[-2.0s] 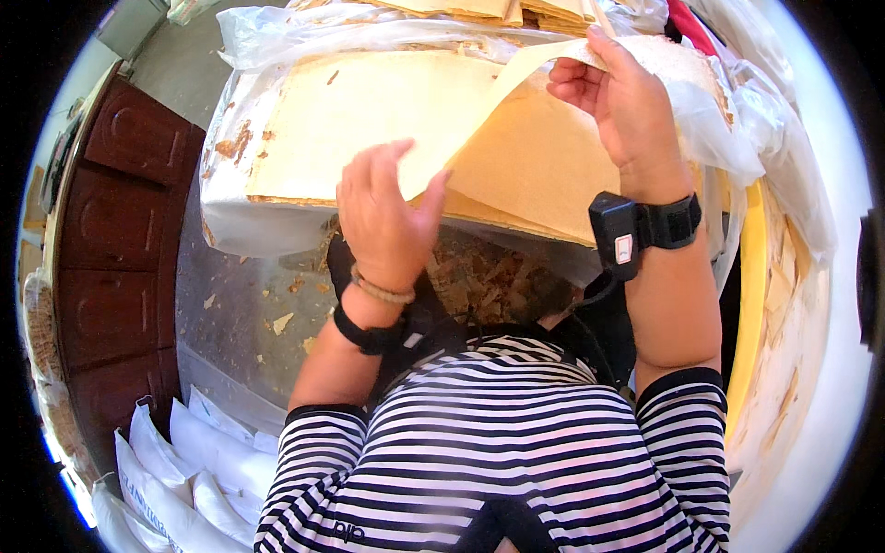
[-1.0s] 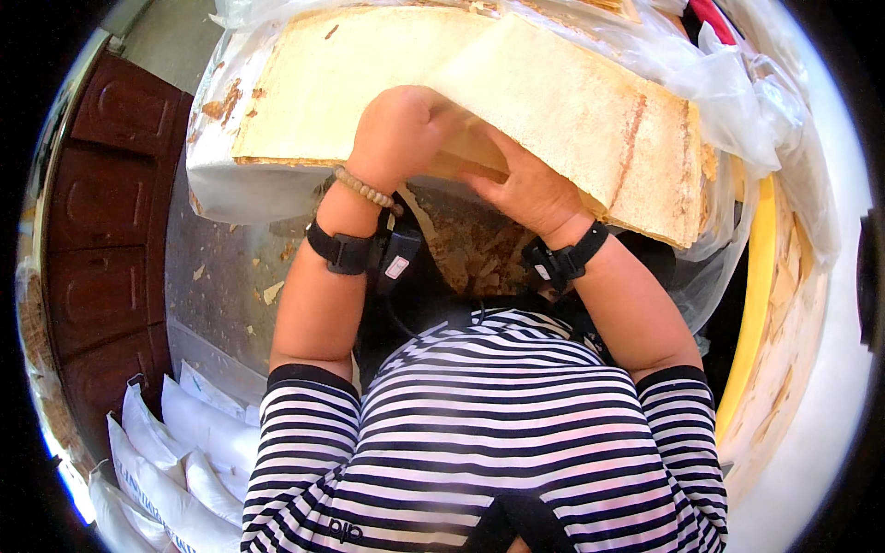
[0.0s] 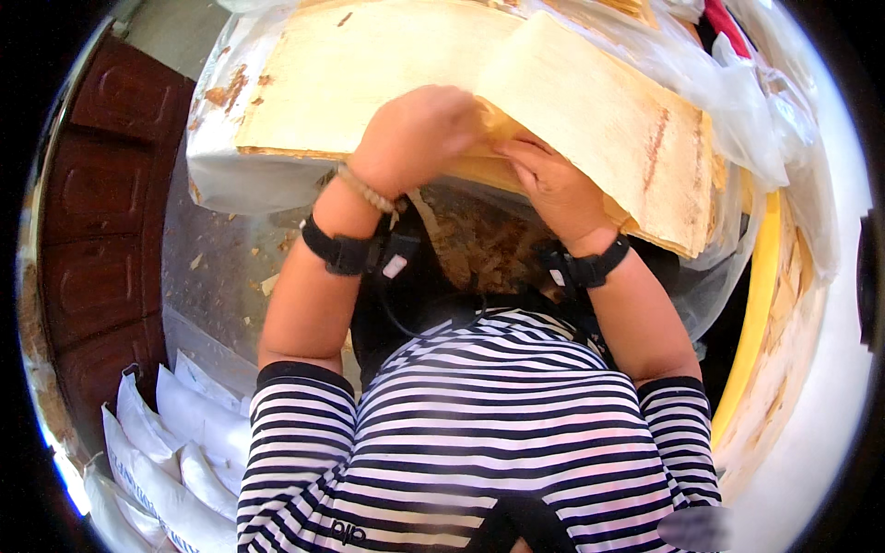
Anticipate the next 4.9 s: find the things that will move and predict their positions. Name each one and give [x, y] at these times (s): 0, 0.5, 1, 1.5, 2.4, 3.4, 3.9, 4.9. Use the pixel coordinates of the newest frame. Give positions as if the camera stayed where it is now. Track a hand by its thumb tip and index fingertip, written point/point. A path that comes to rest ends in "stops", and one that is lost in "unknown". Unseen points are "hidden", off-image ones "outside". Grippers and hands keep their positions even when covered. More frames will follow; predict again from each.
large pale yellow sheet: [498, 83] [429, 82] [433, 80] [437, 70] [409, 88] [385, 44] [464, 11] [558, 97]
left hand: [471, 127]/[455, 125] [396, 172]/[397, 161] [456, 187]/[471, 161] [459, 171]/[466, 137] [252, 144]/[261, 144] [296, 118]/[297, 112] [386, 43]/[389, 23] [462, 59]/[474, 40]
right hand: [517, 165]/[506, 156] [484, 148]/[452, 119] [488, 133]/[488, 123] [481, 124]/[485, 114] [452, 286]/[436, 245] [328, 71]/[337, 88] [523, 5]/[504, 2] [650, 131]/[629, 129]

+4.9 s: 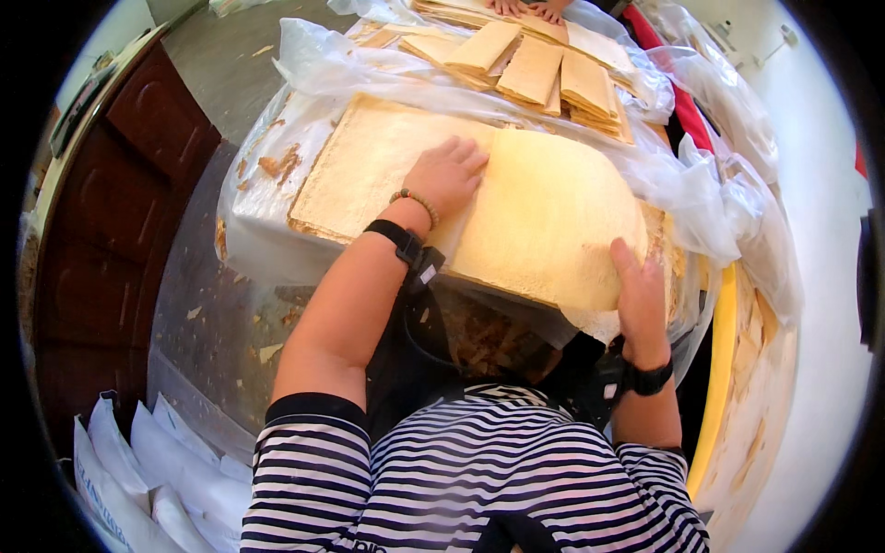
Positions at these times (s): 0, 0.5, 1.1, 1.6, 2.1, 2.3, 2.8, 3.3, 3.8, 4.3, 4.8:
large pale yellow sheet: [550, 214] [567, 258] [603, 269] [607, 227] [609, 237] [608, 239] [531, 169] [495, 226] [502, 212] [493, 215] [493, 215]
left hand: [474, 174]/[483, 157] [485, 187]/[484, 159] [488, 188]/[487, 160] [499, 250]/[516, 216] [503, 237]/[509, 236] [508, 241]/[509, 241] [523, 268]/[526, 236] [435, 222]/[445, 214] [357, 204]/[364, 200] [406, 258]/[410, 267] [477, 295]/[476, 298]
right hand: [618, 238]/[602, 236] [629, 310]/[624, 293] [700, 331]/[701, 313] [720, 238]/[712, 224] [713, 254]/[710, 232] [703, 262]/[717, 235] [635, 150]/[615, 109] [571, 358]/[539, 363] [648, 295]/[651, 287] [722, 346]/[745, 344] [739, 368]/[738, 372]

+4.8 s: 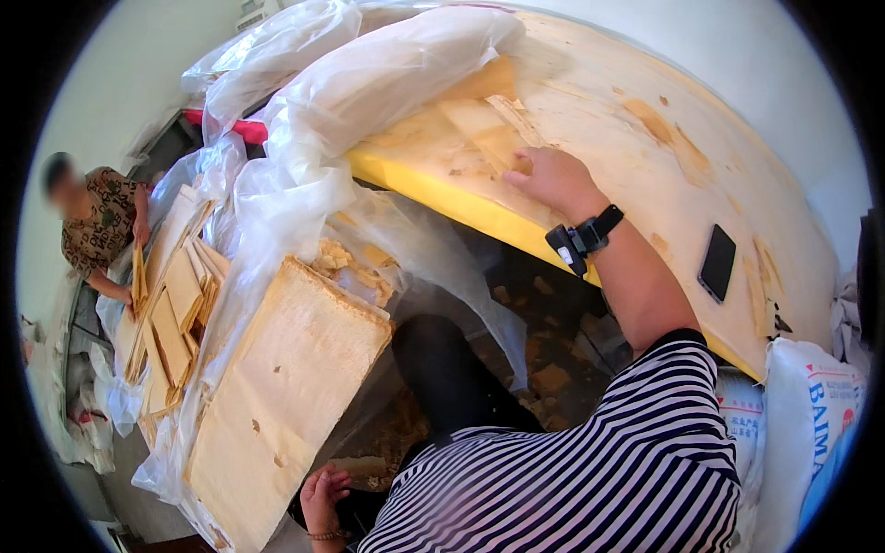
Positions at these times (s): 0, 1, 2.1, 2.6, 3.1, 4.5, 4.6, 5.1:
narrow yellow sheet strip: [484, 131] [352, 160] [258, 431] [256, 436] [240, 442] hidden hidden hidden
tapered yellow sheet strip: [505, 131] [358, 172] [258, 414] [261, 397] [251, 415] hidden hidden hidden
left hand: [322, 471]/[330, 465] [297, 447]/[308, 422] [263, 442]/[239, 437] [263, 444]/[238, 438] [265, 440]/[251, 434] [306, 417]/[296, 397] [279, 422]/[274, 405] [267, 432]/[243, 419]
right hand: [509, 170]/[523, 162] [470, 175]/[458, 141] [312, 399]/[293, 375] [295, 397]/[279, 380] [285, 412]/[262, 412] [281, 400]/[273, 409] [278, 394]/[269, 404] [279, 388]/[268, 396]

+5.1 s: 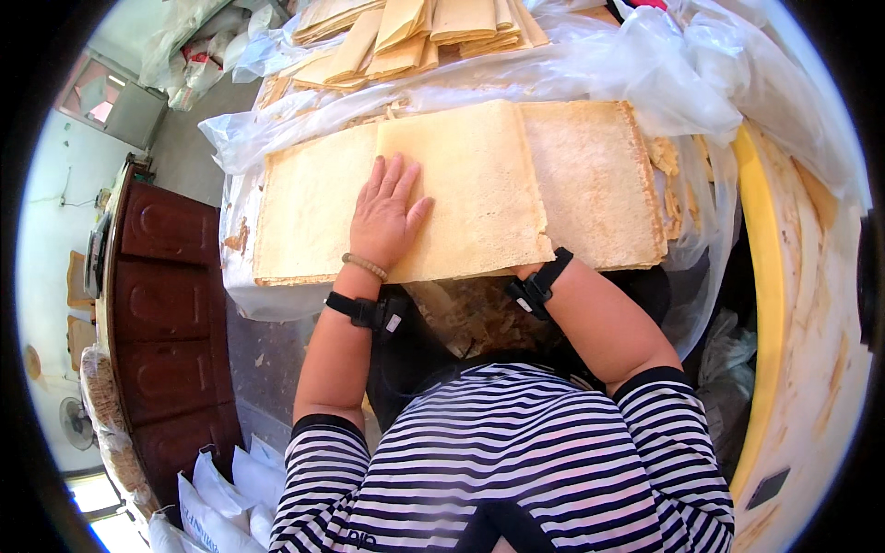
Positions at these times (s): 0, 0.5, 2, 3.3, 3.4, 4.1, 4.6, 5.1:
large pale yellow sheet: [459, 187] [463, 190] [487, 200] [398, 203] [397, 202] [397, 214] [412, 250] [413, 218]
right hand: [492, 177]/[464, 170] [523, 155]/[511, 143] [606, 275]/[581, 277] [453, 242]/[439, 199] [452, 244]/[437, 202] [521, 221]/[493, 197] [523, 257]/[516, 243] [510, 175]/[524, 192]

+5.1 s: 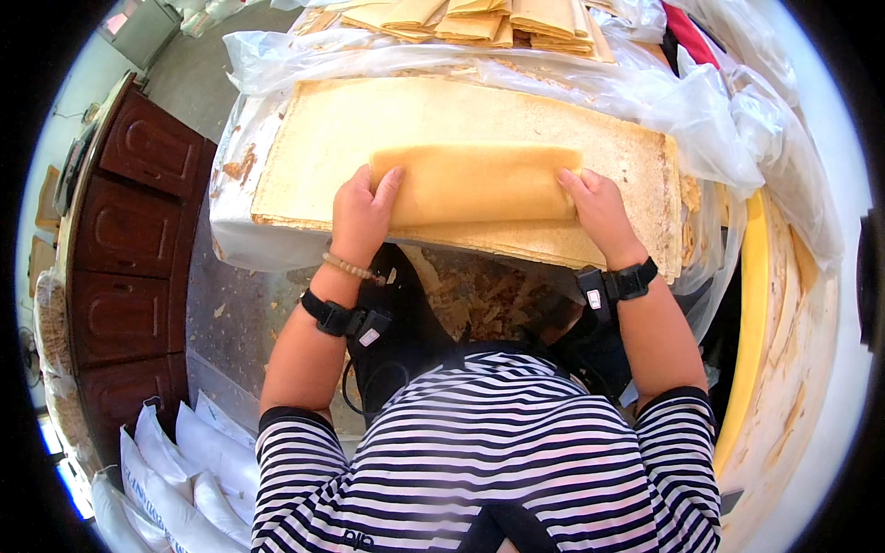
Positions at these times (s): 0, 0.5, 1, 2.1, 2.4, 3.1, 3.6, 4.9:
large pale yellow sheet: [474, 185] [482, 181] [472, 184] outside [428, 4] stops
large pale yellow sheet: [470, 122] [470, 122] [470, 122] [470, 122] [470, 122] [470, 122] [542, 162] [432, 44]
left hand: [397, 169]/[389, 177] [505, 234]/[501, 165] [471, 230]/[455, 161] [421, 34]/[419, 20] [551, 222]/[575, 190] [586, 260]/[613, 237] [596, 172]/[597, 167] [433, 149]/[427, 121]
right hand: [559, 171]/[563, 190] [552, 165]/[561, 181] [490, 199]/[495, 154] [557, 196]/[566, 166] [690, 197]/[671, 185] [696, 236]/[674, 230] [679, 257]/[663, 247] outside

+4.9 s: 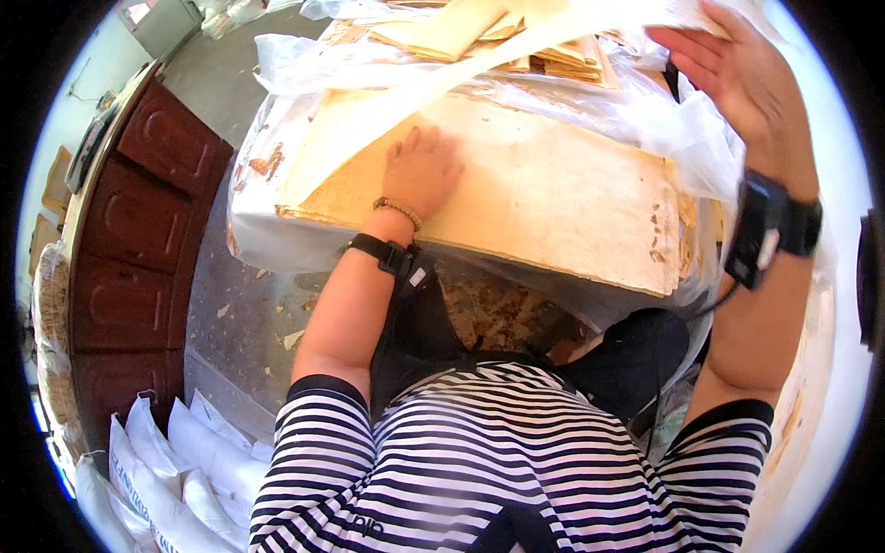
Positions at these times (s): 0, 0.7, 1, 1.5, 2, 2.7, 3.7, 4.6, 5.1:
large pale yellow sheet: [463, 66] [496, 117] [523, 175] [516, 186] [509, 191] stops
ragged yellow sheet strip: hidden hidden hidden [760, 299] [760, 299] [805, 290] [469, 181] [477, 175] [483, 177]
left hand: [455, 164]/[450, 138] [315, 122]/[328, 112] [351, 123]/[356, 128] [310, 192]/[296, 188] [365, 198]/[364, 183] [413, 219]/[419, 207] [457, 182]/[438, 147] [481, 192]/[498, 177] [480, 189]/[499, 176]
right hand: [698, 0]/[670, 3] [761, 163]/[746, 158] [711, 247]/[705, 244] [642, 255]/[624, 248] [767, 302]/[767, 304] [801, 343]/[797, 350] [637, 296]/[623, 297] [602, 289]/[574, 282] [634, 259]/[618, 269]

